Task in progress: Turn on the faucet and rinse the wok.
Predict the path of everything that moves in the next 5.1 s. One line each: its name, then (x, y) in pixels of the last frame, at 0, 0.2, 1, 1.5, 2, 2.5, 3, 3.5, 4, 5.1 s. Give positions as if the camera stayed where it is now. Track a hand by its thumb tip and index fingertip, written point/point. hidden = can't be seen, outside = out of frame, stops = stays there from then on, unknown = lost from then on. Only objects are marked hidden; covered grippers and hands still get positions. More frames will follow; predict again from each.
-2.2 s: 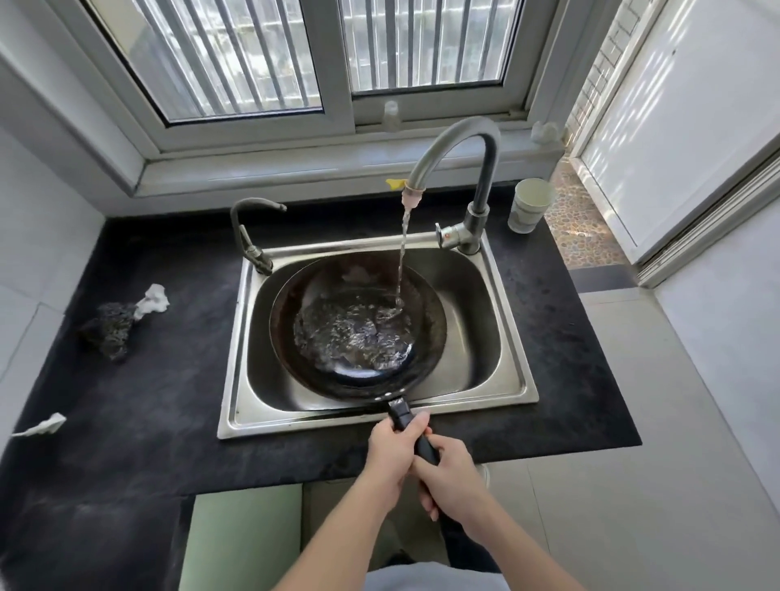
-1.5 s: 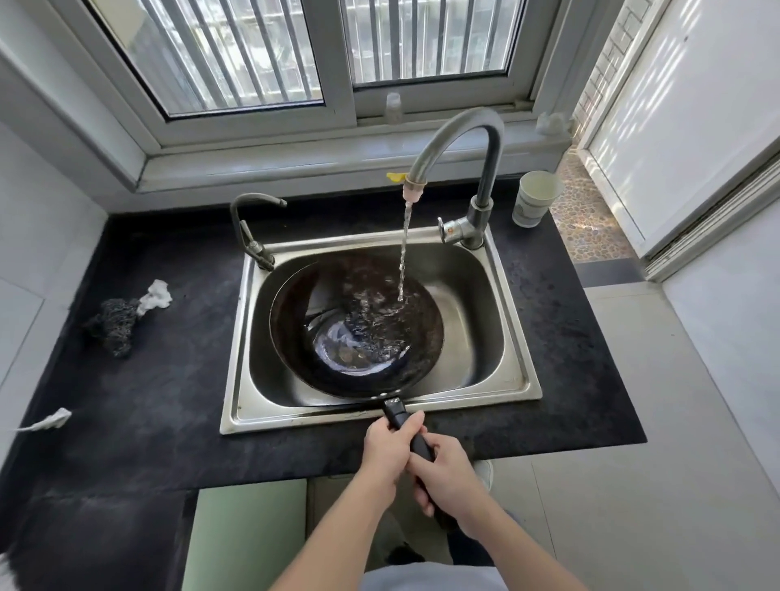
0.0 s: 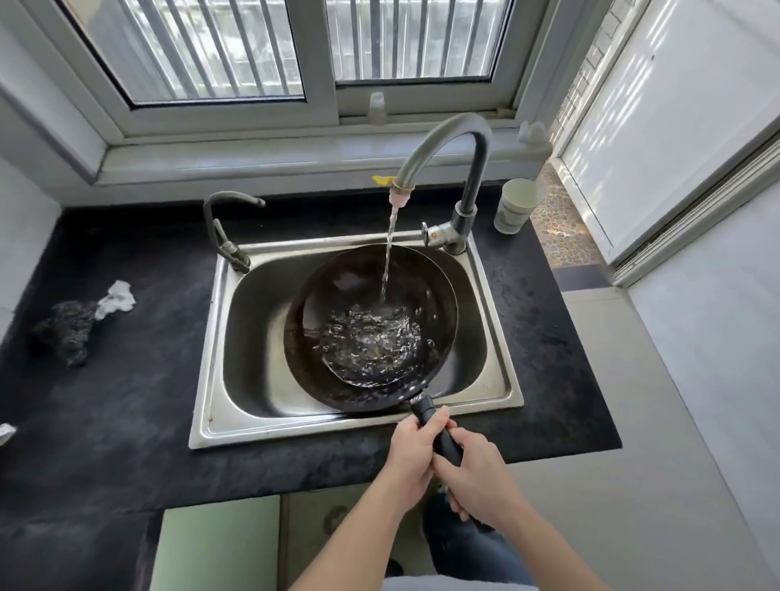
black wok: (372, 329) (360, 329) (344, 307) (331, 308) (334, 296) (335, 300) (329, 292) (328, 316) (335, 325) (329, 342)
left hand: (448, 413)/(453, 427) (437, 412)/(443, 425) (428, 396)/(428, 406) (420, 407)/(417, 416) (408, 393)/(402, 403) (417, 401)/(409, 413) (408, 391)/(397, 403) (406, 414)/(395, 425) (414, 420)/(406, 430) (403, 427)/(411, 424)
right hand: (435, 455)/(435, 461) (422, 453)/(423, 453) (416, 439)/(412, 427) (405, 451)/(399, 435) (397, 435)/(389, 427) (402, 438)/(395, 430) (391, 430)/(388, 434) (390, 457)/(391, 466) (394, 463)/(392, 466) (411, 476)/(415, 444)

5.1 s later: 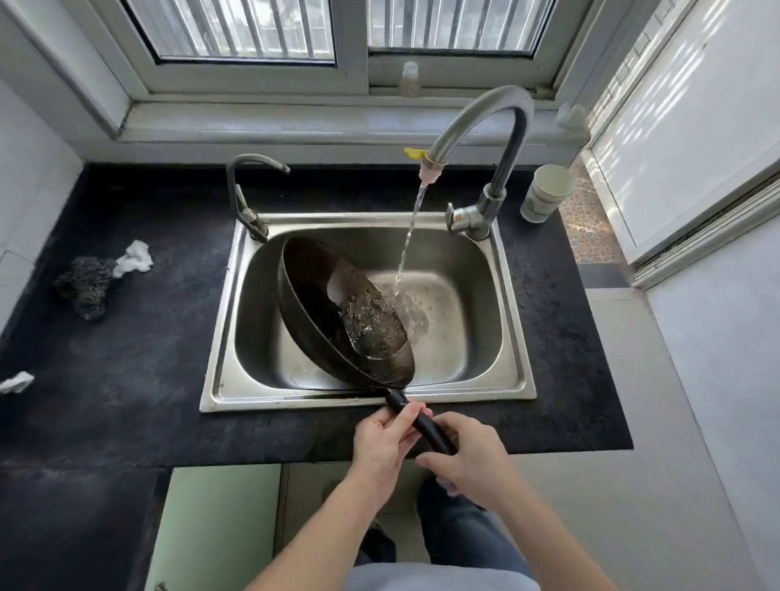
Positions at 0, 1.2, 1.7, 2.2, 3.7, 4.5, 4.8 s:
black wok: (345, 317) (373, 306) (374, 319) (384, 297) (410, 289) (427, 293) (437, 286)
left hand: (413, 408)/(421, 406) (432, 403)/(431, 394) (433, 394)/(433, 396) (446, 374)/(442, 370) (484, 359)/(474, 367) (449, 391)/(440, 398) (458, 375)/(449, 384)
right hand: (419, 457)/(424, 426) (415, 453)/(417, 436) (408, 437)/(413, 428) (427, 411)/(430, 386) (458, 392)/(454, 391) (409, 411)/(406, 412) (418, 393)/(421, 391)

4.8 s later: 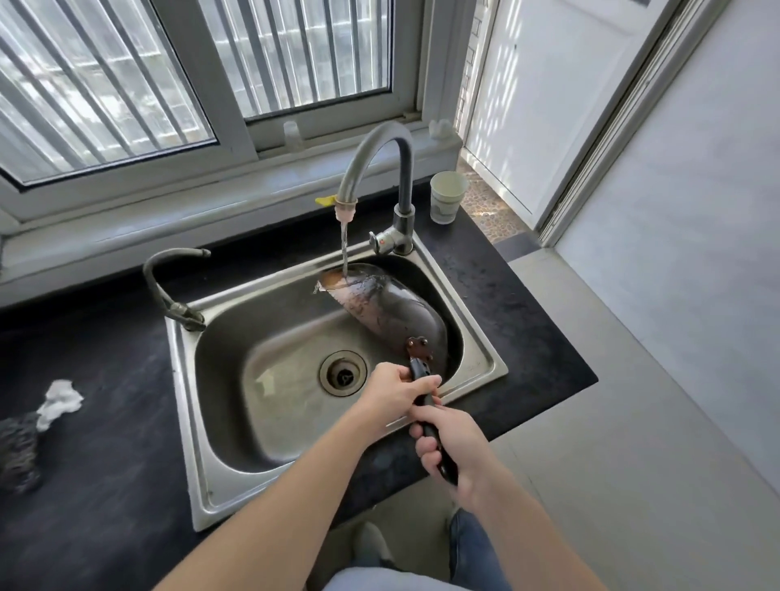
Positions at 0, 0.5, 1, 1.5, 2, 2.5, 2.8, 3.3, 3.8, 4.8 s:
black wok: (388, 310) (375, 312) (352, 324) (361, 344) (337, 364) (353, 349) (369, 323) (344, 297) (350, 283) (369, 285)
left hand: (437, 382)/(433, 393) (418, 359)/(416, 374) (408, 379)/(413, 382) (431, 420)/(432, 417) (414, 428)/(416, 427) (434, 388)/(441, 393) (448, 334)/(452, 338) (434, 291)/(433, 301) (448, 275)/(444, 285) (465, 281)/(461, 288)
right hand: (409, 412)/(411, 410) (393, 389)/(391, 393) (394, 415)/(393, 414) (423, 467)/(422, 459) (413, 479)/(409, 466) (440, 437)/(439, 430) (459, 370)/(459, 372) (451, 319)/(447, 326) (464, 293)/(459, 306) (477, 300)/(476, 310)

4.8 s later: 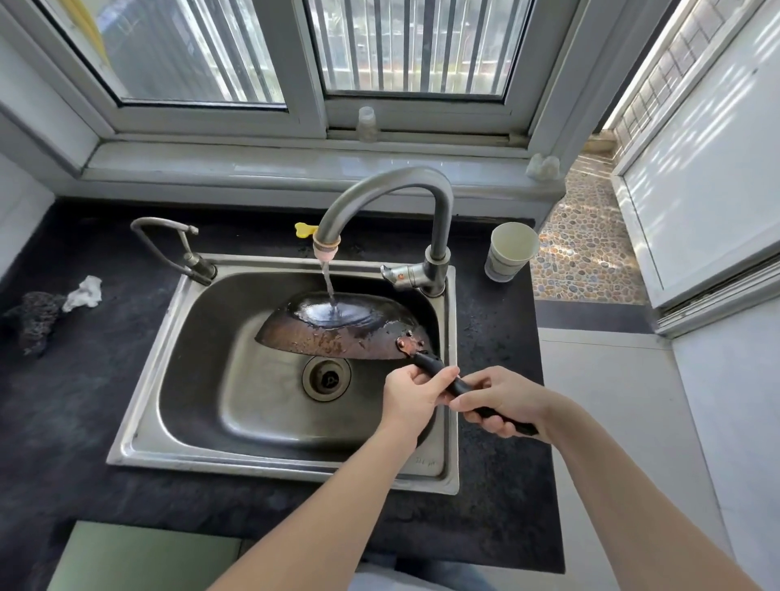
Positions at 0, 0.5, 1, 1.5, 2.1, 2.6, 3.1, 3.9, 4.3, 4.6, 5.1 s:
black wok: (344, 327) (339, 313) (301, 326) (284, 340) (323, 367) (326, 395) (240, 384) (253, 399) (268, 392) (272, 385) (283, 382)
left hand: (455, 373)/(450, 377) (458, 348)/(453, 351) (410, 338)/(407, 344) (380, 348)/(382, 350) (396, 447)/(392, 445) (350, 519)/(354, 508) (290, 507)/(315, 508) (301, 512)/(296, 521) (296, 523)/(301, 527) (302, 543)/(304, 541) (307, 520)/(297, 542)
right hand: (450, 406)/(447, 413) (461, 378)/(462, 387) (414, 367)/(419, 374) (390, 379)/(395, 383) (379, 495)/(379, 474) (320, 568)/(335, 543) (249, 586)/(264, 583) outside/(240, 588) outside/(242, 586) (250, 588)/(260, 579) (304, 555)/(324, 540)

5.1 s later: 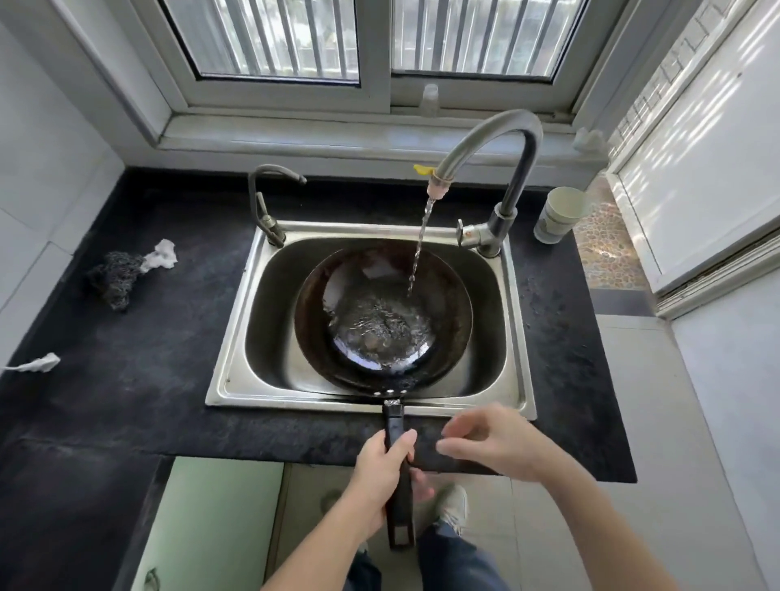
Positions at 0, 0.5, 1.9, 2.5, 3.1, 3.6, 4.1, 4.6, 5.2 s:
black wok: (383, 318) (393, 316) (387, 318) (392, 324) (397, 324) (342, 330) (336, 318) (356, 321) (343, 334)
left hand: (416, 436)/(409, 454) (411, 434)/(407, 455) (403, 429)/(406, 452) (401, 455)/(406, 454) (390, 465)/(392, 479) (344, 512)/(343, 515) (357, 513)/(355, 520) (398, 505)/(396, 515) (381, 515)/(377, 531)
right hand: (434, 451)/(440, 446) (460, 278)/(454, 223) (435, 426)/(452, 376) (380, 419)/(388, 435) (360, 431)/(364, 441) (301, 454)/(328, 449) (315, 460)/(331, 445) (349, 463)/(359, 442) (332, 476)/(340, 449)

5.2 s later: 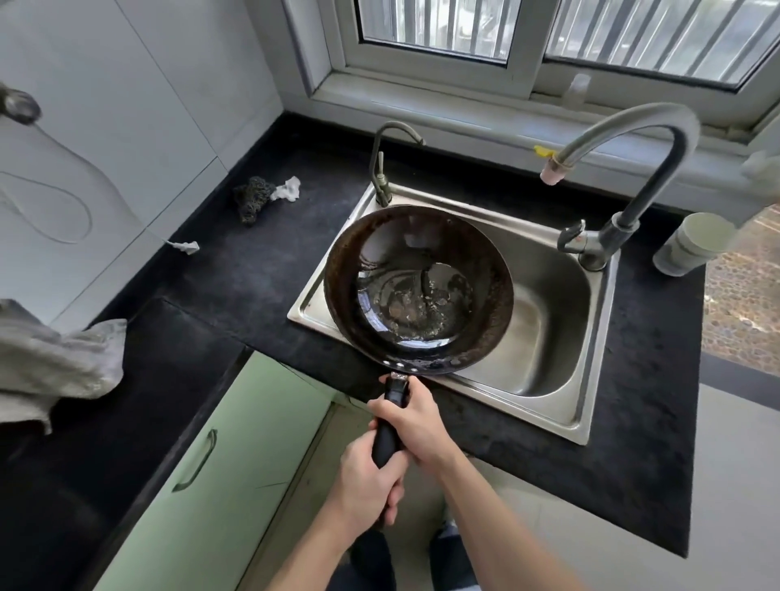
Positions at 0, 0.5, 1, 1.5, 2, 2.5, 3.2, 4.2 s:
black wok: (418, 290) (446, 287) (405, 270) (462, 261) (418, 276) (454, 268) (428, 273) (452, 260)
left hand: (402, 457)/(395, 467) (413, 453)/(406, 460) (380, 443)/(374, 449) (421, 422)/(413, 430) (401, 444)/(397, 453) (425, 424)/(419, 435) (412, 415)/(405, 423) (409, 417)/(397, 400)
right hand: (371, 408)/(384, 391) (392, 401)/(408, 386) (360, 391)/(375, 374) (401, 374)/(417, 361) (376, 395)/(392, 383) (400, 378)/(413, 365) (377, 372)/(385, 360) (387, 356)/(378, 346)

